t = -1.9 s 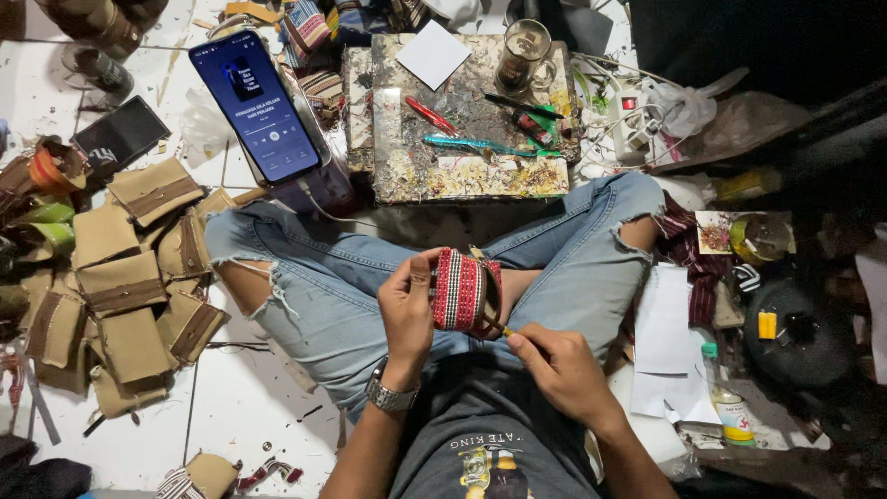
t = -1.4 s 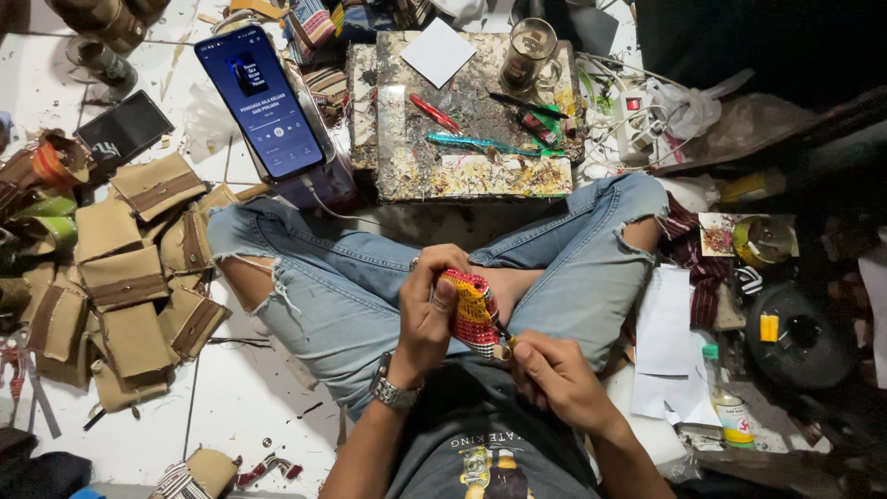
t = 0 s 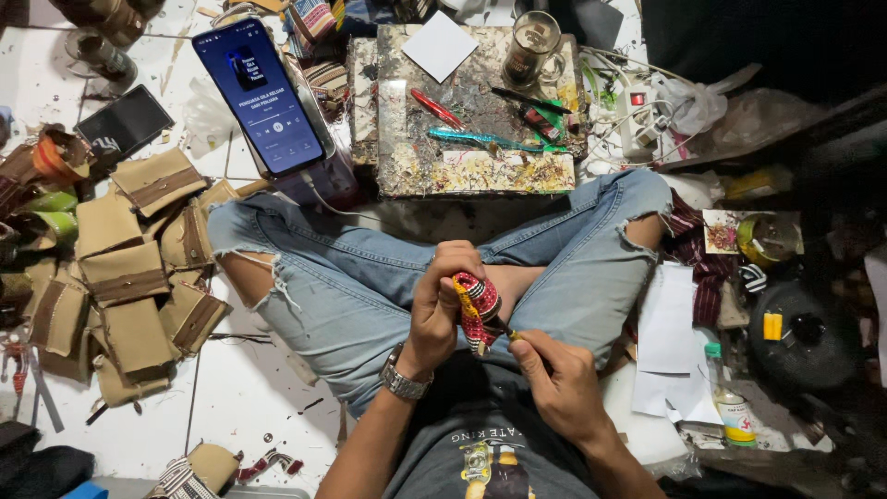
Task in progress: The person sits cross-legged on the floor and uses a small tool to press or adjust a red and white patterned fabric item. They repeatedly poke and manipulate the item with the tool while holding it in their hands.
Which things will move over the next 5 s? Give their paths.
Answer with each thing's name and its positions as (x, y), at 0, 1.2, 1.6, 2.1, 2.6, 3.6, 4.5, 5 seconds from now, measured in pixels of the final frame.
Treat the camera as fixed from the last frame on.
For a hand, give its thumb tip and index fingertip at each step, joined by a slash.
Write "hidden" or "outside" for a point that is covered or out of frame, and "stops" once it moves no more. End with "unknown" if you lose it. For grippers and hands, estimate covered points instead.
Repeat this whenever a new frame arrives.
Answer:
red patterned zipper pouch: (477, 308) (478, 315) (481, 321) stops
left hand: (445, 284)/(480, 277) (448, 290)/(480, 285) (455, 292)/(486, 290) (454, 292)/(484, 290) (460, 296)/(487, 299) (454, 292)/(483, 293) stops
right hand: (518, 346)/(513, 351) (518, 343)/(512, 348) (521, 344)/(516, 351) (520, 345)/(514, 352) (523, 349)/(517, 359) (515, 345)/(508, 358) (517, 342)/(511, 347) (517, 350)/(506, 368)

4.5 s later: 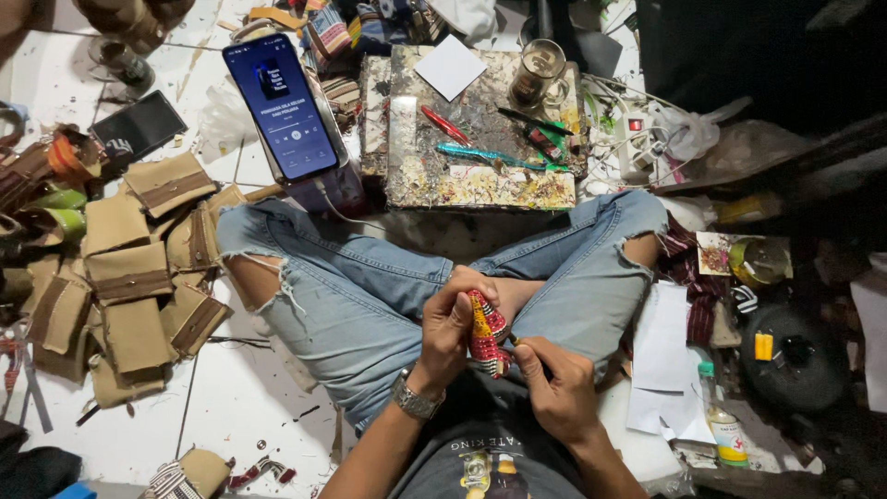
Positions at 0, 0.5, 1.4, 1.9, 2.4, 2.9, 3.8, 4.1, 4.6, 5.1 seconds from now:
right hand: (521, 350)/(514, 355) (522, 357)/(510, 375) (524, 357)/(512, 374) (526, 356)/(539, 390) (528, 357)/(529, 372) (528, 356)/(532, 372) (529, 356)/(518, 364) (525, 356)/(512, 367) (524, 352)/(516, 362) (526, 353)/(519, 364)

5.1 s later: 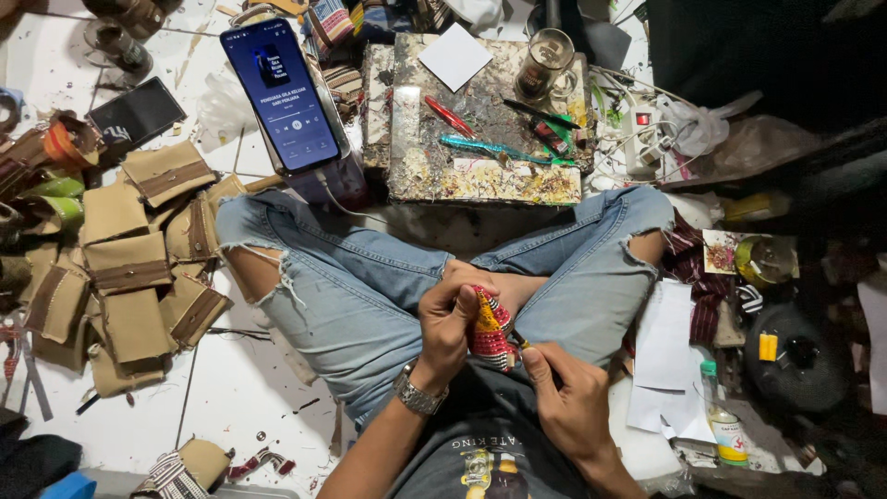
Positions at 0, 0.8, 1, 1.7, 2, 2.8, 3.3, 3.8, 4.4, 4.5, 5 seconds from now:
red patterned zipper pouch: (491, 327) (515, 297) (498, 285) (514, 271) (487, 264) (499, 259) (493, 279) (501, 291) (502, 291) (498, 291) (505, 295)
screwdriver with yellow and red handle: (527, 345) (538, 333) (549, 318) (554, 312) (545, 310) (546, 303) (547, 309) (538, 316) (530, 313) (530, 313) (539, 317)
left hand: (468, 288)/(496, 293) (467, 290)/(507, 265) (464, 279)/(482, 268) (471, 280)/(476, 269) (475, 297)/(467, 284) (472, 307)/(469, 261) (475, 271)/(487, 258) (477, 282)/(490, 270) (477, 291)/(484, 300) (469, 287)/(485, 259) (478, 286)/(504, 273)
right hand: (528, 352)/(521, 363) (530, 330)/(537, 349) (548, 319)/(551, 321) (552, 313)/(556, 314) (542, 312)/(545, 311) (545, 308)/(550, 309) (546, 312)/(552, 312) (535, 314)/(539, 315) (525, 314)/(530, 314) (528, 315)/(532, 317) (540, 317)/(545, 319)

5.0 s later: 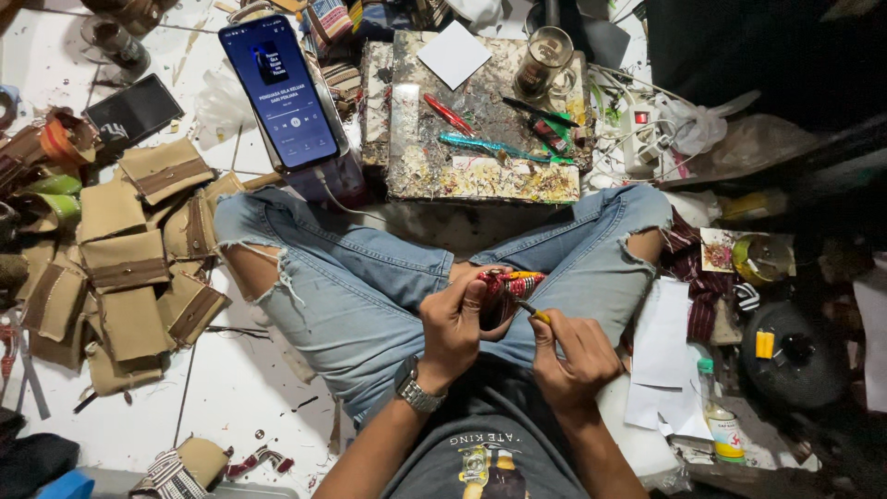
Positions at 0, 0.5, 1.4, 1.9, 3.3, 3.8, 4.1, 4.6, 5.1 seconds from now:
red patterned zipper pouch: (504, 292) (513, 300) (512, 299) (506, 294) (477, 279) (474, 301) (472, 300) (449, 289) (449, 289)
screwdriver with yellow and red handle: (538, 315) (534, 324) (534, 321) (537, 314) (526, 314) (543, 310) (536, 308) (516, 305) (514, 305)
left hand: (477, 283)/(503, 270) (484, 294)/(499, 289) (481, 294)/(492, 306) (472, 291)/(485, 277) (453, 260)/(459, 258) (470, 274)/(474, 271) (474, 268)/(477, 253) (505, 277)/(515, 273) (517, 274)/(522, 274)
right hand: (539, 315)/(544, 316) (531, 322)/(529, 325) (533, 317)/(534, 317) (537, 315)/(539, 313) (525, 314)/(529, 315) (540, 311)/(546, 310) (528, 308)/(535, 311) (518, 276)/(524, 254) (524, 251)/(516, 259)

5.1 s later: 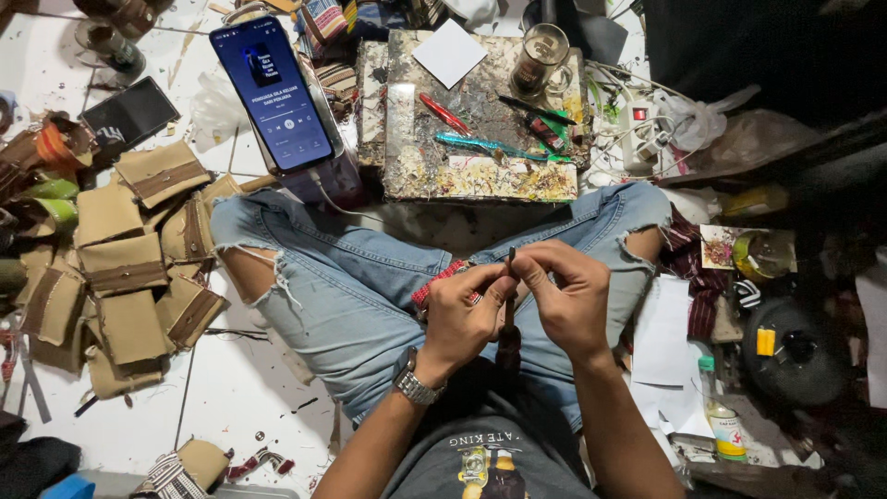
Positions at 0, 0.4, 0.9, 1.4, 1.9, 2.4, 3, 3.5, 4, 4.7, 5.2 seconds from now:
screwdriver with yellow and red handle: (509, 308) (506, 302) (500, 299) (506, 300) (493, 296) (499, 297) (500, 298) (499, 295) (489, 292) (492, 295) (498, 295)
left hand: (511, 276)/(516, 276) (507, 266)/(511, 269) (496, 261)/(504, 261) (508, 265)/(514, 260) (483, 253)/(500, 259) (493, 263)/(506, 264) (496, 261)/(510, 268) (488, 258)/(505, 268) (480, 249)/(496, 265) (485, 258)/(504, 287) (490, 262)/(509, 281)
right hand: (517, 253)/(510, 261) (554, 229)/(545, 243) (511, 237)/(513, 236) (526, 233)/(522, 244) (519, 219)/(527, 211) (496, 243)/(495, 253) (522, 230)/(492, 253) (512, 232)/(496, 247) (500, 241)/(490, 240) (501, 232)/(493, 253) (505, 241)/(499, 246)

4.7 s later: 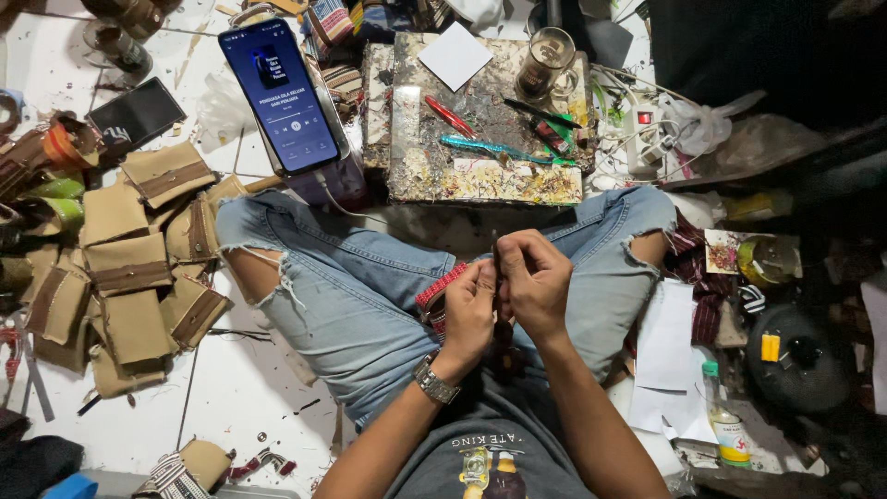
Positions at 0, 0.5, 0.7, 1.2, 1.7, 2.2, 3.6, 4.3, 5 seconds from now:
red patterned zipper pouch: (446, 295) (446, 295) (446, 295) (446, 295) (446, 295) (446, 295) (463, 297) (510, 274) (466, 273)
screwdriver with yellow and red handle: (499, 298) (505, 298) (505, 298) (505, 300) (502, 303) (517, 304) (549, 289) (563, 287) (520, 317)
left hand: (492, 261)/(511, 290) (497, 265)/(515, 284) (492, 261)/(510, 280) (486, 252)/(489, 249) (490, 253)/(490, 253) (482, 244)/(483, 248) (459, 288)/(452, 276) (475, 280)/(481, 259) (479, 278)/(456, 272)
right hand: (509, 235)/(500, 256) (513, 245)/(506, 249) (511, 251)/(497, 251) (501, 262)/(493, 266) (500, 262)/(493, 270) (522, 260)/(506, 268) (523, 295)/(519, 277) (538, 288)/(532, 285) (518, 323)/(506, 303)

